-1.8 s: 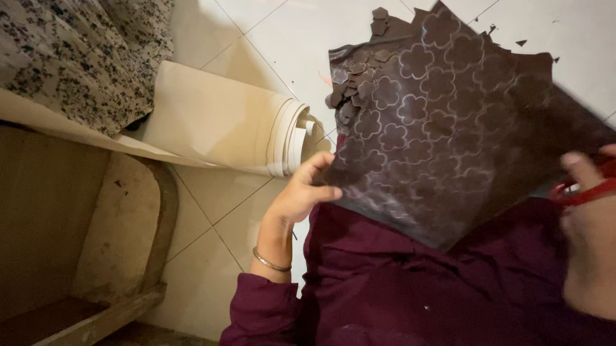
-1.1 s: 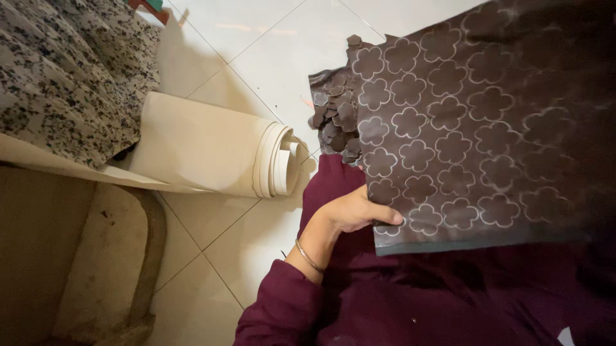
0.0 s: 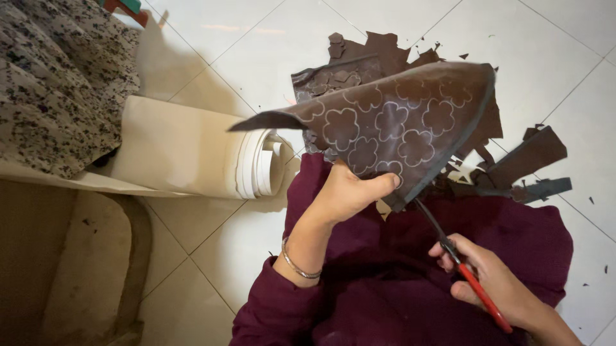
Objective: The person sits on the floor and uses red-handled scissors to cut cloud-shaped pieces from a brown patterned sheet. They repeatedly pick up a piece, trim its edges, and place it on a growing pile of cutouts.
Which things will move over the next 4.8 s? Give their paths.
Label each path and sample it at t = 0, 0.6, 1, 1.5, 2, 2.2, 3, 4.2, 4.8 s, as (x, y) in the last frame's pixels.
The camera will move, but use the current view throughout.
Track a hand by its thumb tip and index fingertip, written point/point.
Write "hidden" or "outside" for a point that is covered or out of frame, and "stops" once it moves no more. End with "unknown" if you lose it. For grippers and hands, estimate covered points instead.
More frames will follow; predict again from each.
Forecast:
red-handled scissors: (455, 258) (462, 254) (467, 257) (466, 252) (476, 257) (476, 257) (482, 260) stops
brown sheet with cloud outlines: (395, 120) (411, 128) (413, 126) (420, 130) (434, 132) (445, 137) (461, 156) (479, 171) (481, 172)
left hand: (394, 180)/(393, 157) (414, 192)/(413, 177) (419, 196)/(417, 178) (424, 201)/(423, 186) (434, 207)/(434, 187) (440, 213)/(441, 190) (442, 223)/(447, 173) (453, 240)/(460, 189) (455, 242)/(465, 186)
right hand: (446, 288)/(437, 253) (467, 280)/(449, 264) (477, 285)/(463, 273) (481, 280)/(449, 267) (494, 286)/(465, 274) (501, 287)/(463, 271) (509, 292)/(478, 279) (517, 283)/(467, 279) (518, 285)/(462, 283)

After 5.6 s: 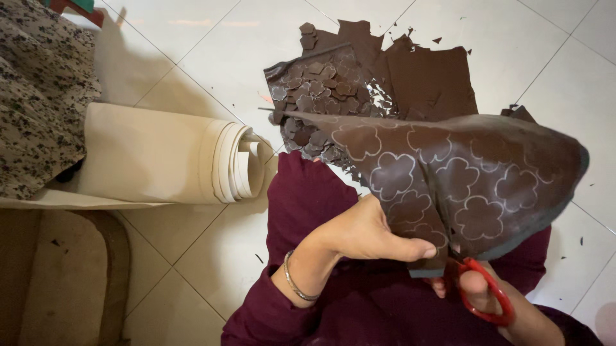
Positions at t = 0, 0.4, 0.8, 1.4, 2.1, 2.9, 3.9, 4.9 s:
red-handled scissors: (460, 261) (458, 259) (477, 260) (482, 267) (472, 262) (467, 261) hidden hidden
brown sheet with cloud outlines: (452, 173) (446, 175) (433, 164) (410, 143) (408, 144) (416, 149) (430, 155) (428, 155)
left hand: (426, 252)/(439, 215) (400, 205)/(411, 168) (397, 209)/(406, 183) (403, 218)/(416, 187) (406, 226)/(421, 185) (406, 236)/(423, 206) (413, 246)/(424, 226) (409, 221)/(418, 194)
right hand: (478, 274)/(439, 276) (479, 280)/(440, 269) (488, 278)/(451, 268) (493, 272)/(471, 266) (482, 265)/(468, 261) (487, 271)/(475, 270) unknown

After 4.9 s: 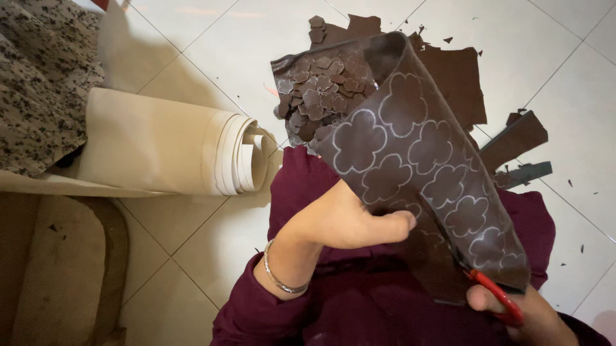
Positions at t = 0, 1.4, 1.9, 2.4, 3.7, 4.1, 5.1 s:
red-handled scissors: hidden (459, 268) (454, 264) (456, 267) (496, 277) (474, 265) (473, 258)
brown sheet with cloud outlines: (428, 159) (433, 160) (432, 166) (429, 161) (497, 171) (449, 154) (444, 154)
left hand: (406, 223)/(416, 197) (416, 238)/(420, 224) (420, 231)/(431, 198) (408, 219)/(416, 191) (470, 249)/(478, 221) (447, 213)/(442, 209) (438, 226)/(446, 198)

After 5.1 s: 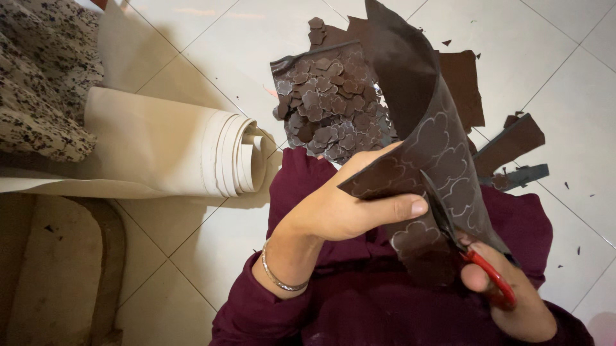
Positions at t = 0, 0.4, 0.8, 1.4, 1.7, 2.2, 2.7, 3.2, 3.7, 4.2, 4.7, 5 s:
red-handled scissors: (462, 248) (459, 247) (458, 246) (448, 239) (455, 242) (454, 237) (435, 226) (388, 201) (346, 171) (326, 164) (319, 162) (319, 161)
brown sheet with cloud outlines: (428, 144) (426, 145) (426, 144) (407, 148) (411, 155) (412, 149) (399, 149) (360, 129) (325, 115) (309, 115) stops
left hand: (423, 210)/(430, 185) (420, 216)/(440, 175) (414, 216)/(432, 188) (399, 186)/(403, 127) (397, 198)/(407, 133) (393, 199)/(406, 135) (379, 191)/(394, 128) (339, 164)/(352, 116) (302, 143)/(315, 102) (285, 139)/(298, 103) stops
right hand: (478, 260)/(455, 243) (473, 254)/(437, 248) (459, 254)/(445, 254) (459, 265)/(436, 246) (470, 272)/(438, 247) (466, 257)/(439, 241) (445, 247)/(422, 238) (393, 216)/(381, 214) (349, 183)/(338, 187) (328, 173)/(320, 179) (322, 172)/(316, 178) (319, 171)/(317, 179)

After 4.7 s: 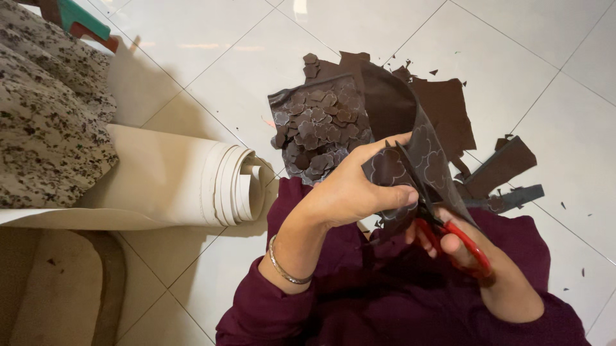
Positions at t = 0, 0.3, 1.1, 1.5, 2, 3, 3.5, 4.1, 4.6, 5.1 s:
red-handled scissors: (435, 219) (434, 217) (444, 211) (475, 176) (480, 181) (458, 181) (569, 146) (550, 127) (480, 169) (497, 159)
brown sheet with cloud outlines: (420, 152) (418, 154) (390, 138) (414, 192) (414, 192) (415, 180) (504, 144) (513, 126) (552, 122) (552, 122)
narrow brown strip with cloud outlines: hidden hidden (404, 183) (421, 163) (408, 142) (360, 146) (387, 267) outside (417, 152) (414, 145)
left hand: (414, 196)/(424, 141) (414, 198)/(424, 140) (426, 191)/(437, 126) (426, 139)/(441, 117) (403, 110)/(416, 99) (364, 155)/(357, 127) outside (588, 201)/outside (401, 143)/(355, 122) (402, 133)/(397, 125)
right hand: (461, 242)/(418, 237) (455, 239)/(421, 240) (465, 228)/(430, 234) (454, 205)/(447, 184) (442, 207)/(449, 195) (448, 174)/(458, 175) (544, 152)/(566, 155) (506, 158)/(486, 158) (471, 169)/(445, 170) (466, 166)/(470, 162)

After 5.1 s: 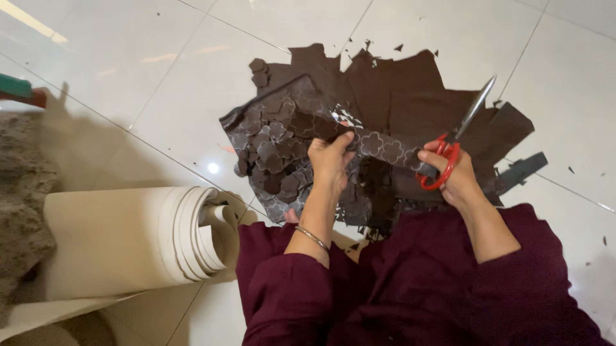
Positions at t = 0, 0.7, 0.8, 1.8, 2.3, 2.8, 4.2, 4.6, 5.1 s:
red-handled scissors: (451, 139) (455, 137) (448, 140) (523, 142) (522, 139) (434, 151) (455, 134) (419, 147) (398, 179)
narrow brown strip with cloud outlines: (366, 142) (363, 126) (389, 153) (422, 132) (396, 117) (384, 142) (397, 145) (332, 130) (342, 132)
left hand: (350, 133)/(343, 126) (363, 131)/(369, 130) (383, 157)/(387, 160) (352, 142)/(356, 138) (353, 129)/(356, 120) (375, 145)/(382, 130) (395, 151)/(419, 129) (366, 119)/(358, 95) (375, 121)/(360, 100)
right hand: (422, 153)/(426, 146) (432, 144)/(428, 143) (425, 153)/(420, 144) (490, 130)/(497, 131) (495, 128)/(495, 128) (424, 157)/(405, 160) (419, 162)/(412, 156) (405, 161)/(397, 160) (386, 184)/(376, 171)

